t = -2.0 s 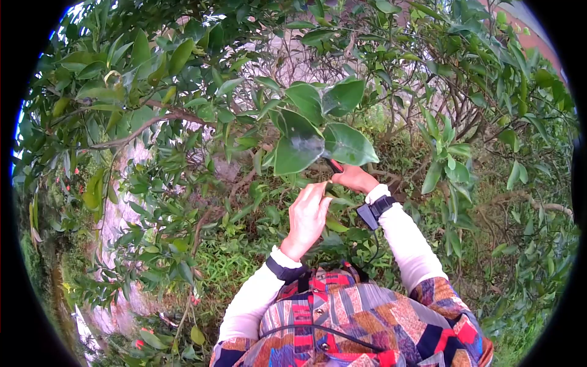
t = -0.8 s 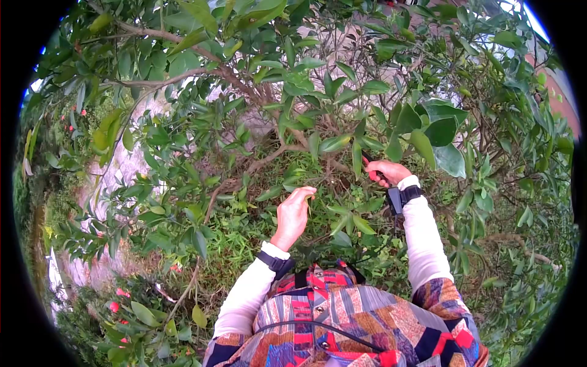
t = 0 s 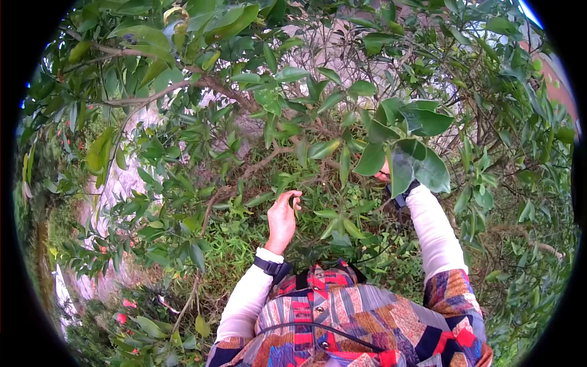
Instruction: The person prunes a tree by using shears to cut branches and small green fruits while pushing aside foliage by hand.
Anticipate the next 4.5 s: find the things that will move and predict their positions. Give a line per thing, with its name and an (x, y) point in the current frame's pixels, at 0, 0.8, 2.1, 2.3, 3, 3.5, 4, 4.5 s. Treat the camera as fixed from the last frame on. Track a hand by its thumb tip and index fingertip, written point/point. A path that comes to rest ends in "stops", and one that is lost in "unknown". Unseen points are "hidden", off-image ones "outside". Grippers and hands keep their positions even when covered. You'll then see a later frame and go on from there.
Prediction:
red and black pruning shears: hidden (372, 162) (360, 171) (358, 168) (356, 170) (360, 179) (353, 167) (348, 149)
thin twig with pale green leaves: (290, 195) (289, 197) (280, 188) (280, 184) (283, 182) (282, 180) (251, 207) (270, 206)
left hand: (291, 201)/(299, 191) (296, 199)/(301, 195) (275, 184)/(284, 184) (277, 182)/(285, 183) (283, 184)/(290, 185) (278, 182)/(286, 183) (241, 206)/(249, 204) (267, 207)/(271, 198)
right hand: (365, 163)/(370, 169) (363, 161)/(372, 165) (359, 167)/(362, 173) (359, 163)/(361, 170) (358, 166)/(359, 174) (354, 169)/(361, 176) (348, 168)/(352, 175) (341, 157)/(352, 155)

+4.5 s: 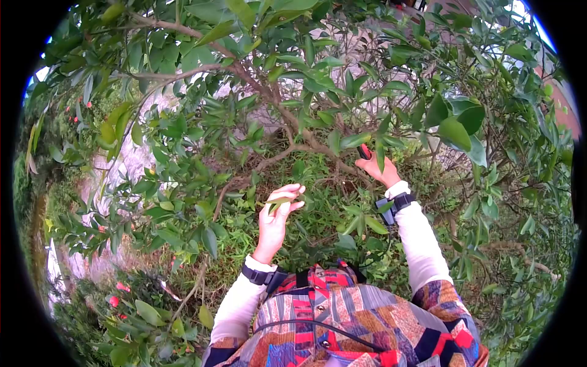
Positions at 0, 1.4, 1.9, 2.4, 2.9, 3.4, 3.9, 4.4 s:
red and black pruning shears: (364, 152) (367, 153) (366, 149) (366, 152) (371, 164) (359, 161) (362, 167) (367, 167)
thin twig with pale green leaves: (286, 199) (273, 177) stops
left hand: (286, 199)/(291, 191) (248, 223)/(253, 221) (273, 207)/(278, 204) (310, 191)/(309, 184) (324, 193)/(323, 179) (339, 152)/(337, 134) (315, 155)/(315, 139) (311, 171)/(315, 160)
right hand: (357, 160)/(367, 159) (362, 167)/(372, 155) (369, 152)/(369, 151) (362, 158)/(368, 157) (364, 171)/(371, 173) (356, 161)/(360, 172) (358, 169)/(363, 178) (365, 156)/(365, 168)

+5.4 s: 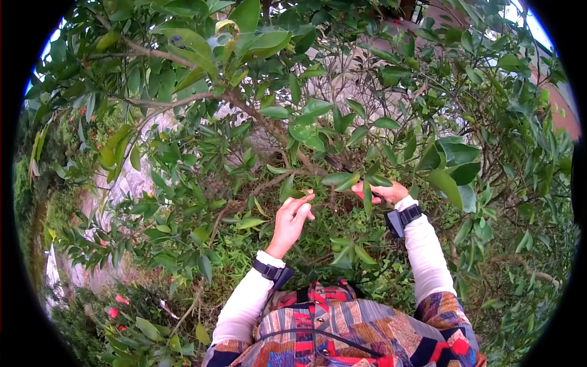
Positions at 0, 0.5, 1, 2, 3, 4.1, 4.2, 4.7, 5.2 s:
red and black pruning shears: (360, 191) (354, 189) (364, 201) (365, 189) (361, 182) (357, 178) (356, 177) (358, 175) (361, 201)
left hand: (309, 203)/(311, 194) (305, 215)/(309, 215) (283, 216)/(285, 209) (248, 248)/(247, 240) (286, 240)/(290, 237) (293, 241)/(298, 238) stops
right hand: (360, 181)/(358, 189) (350, 184)/(355, 196) (362, 203)/(372, 212) (354, 180)/(369, 190) (354, 173)/(367, 184) (350, 185)/(362, 188) (351, 184)/(362, 186) (355, 186)/(369, 176) (357, 209)/(370, 207)

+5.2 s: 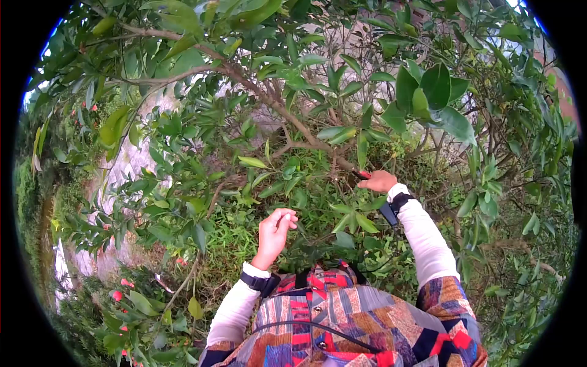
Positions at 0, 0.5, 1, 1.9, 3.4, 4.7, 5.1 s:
red and black pruning shears: (362, 175) (350, 170) (347, 169) (342, 168) (356, 183) (374, 203) (332, 245)
long leafy citrus branch: (214, 200) (214, 200) (214, 200) (214, 200) (214, 200) (198, 195) (194, 198)
left hand: (288, 213)/(293, 210) (285, 213)/(290, 210) (283, 213)/(287, 211) (283, 206)/(287, 204) (227, 212)/(221, 203) (190, 218)/(182, 203) (189, 219)/(180, 202)
right hand: (359, 182)/(372, 181) (352, 156)/(351, 171) (354, 156)/(348, 173) (354, 152)/(338, 167) (354, 174)/(354, 188) (363, 209)/(356, 213) (327, 245)/(331, 258)

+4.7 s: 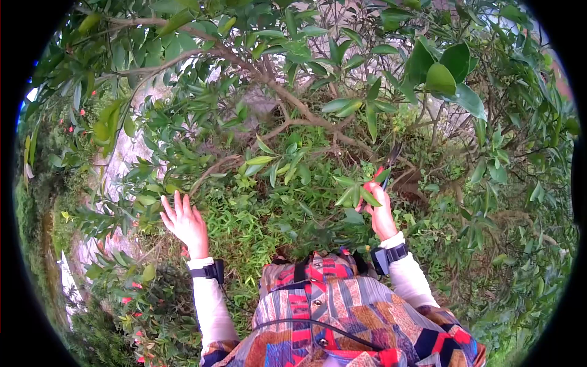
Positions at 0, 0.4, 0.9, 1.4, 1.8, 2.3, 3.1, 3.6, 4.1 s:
red and black pruning shears: (382, 174) (342, 219) (274, 208) (262, 186) (263, 180) (264, 174) (256, 159) (263, 158) hidden
right hand: (372, 181)/(364, 185) (337, 220)/(342, 233) (265, 211)/(283, 220) (255, 185)/(267, 197) (255, 176)/(267, 186) (256, 179)/(266, 183) (256, 166)/(267, 161) (262, 166)/(273, 160) (261, 163)/(270, 155)

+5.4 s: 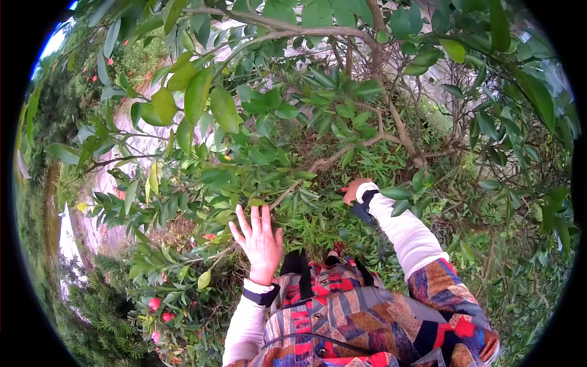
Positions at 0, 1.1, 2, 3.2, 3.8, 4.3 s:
red and black pruning shears: (344, 190) (358, 175) (356, 180) (356, 163) (361, 164) (357, 161)
right hand: (348, 199)/(355, 192) (357, 167)/(353, 179) (362, 180)/(353, 176) (350, 171)/(350, 172) (355, 171)/(360, 170) (351, 170)/(354, 171)

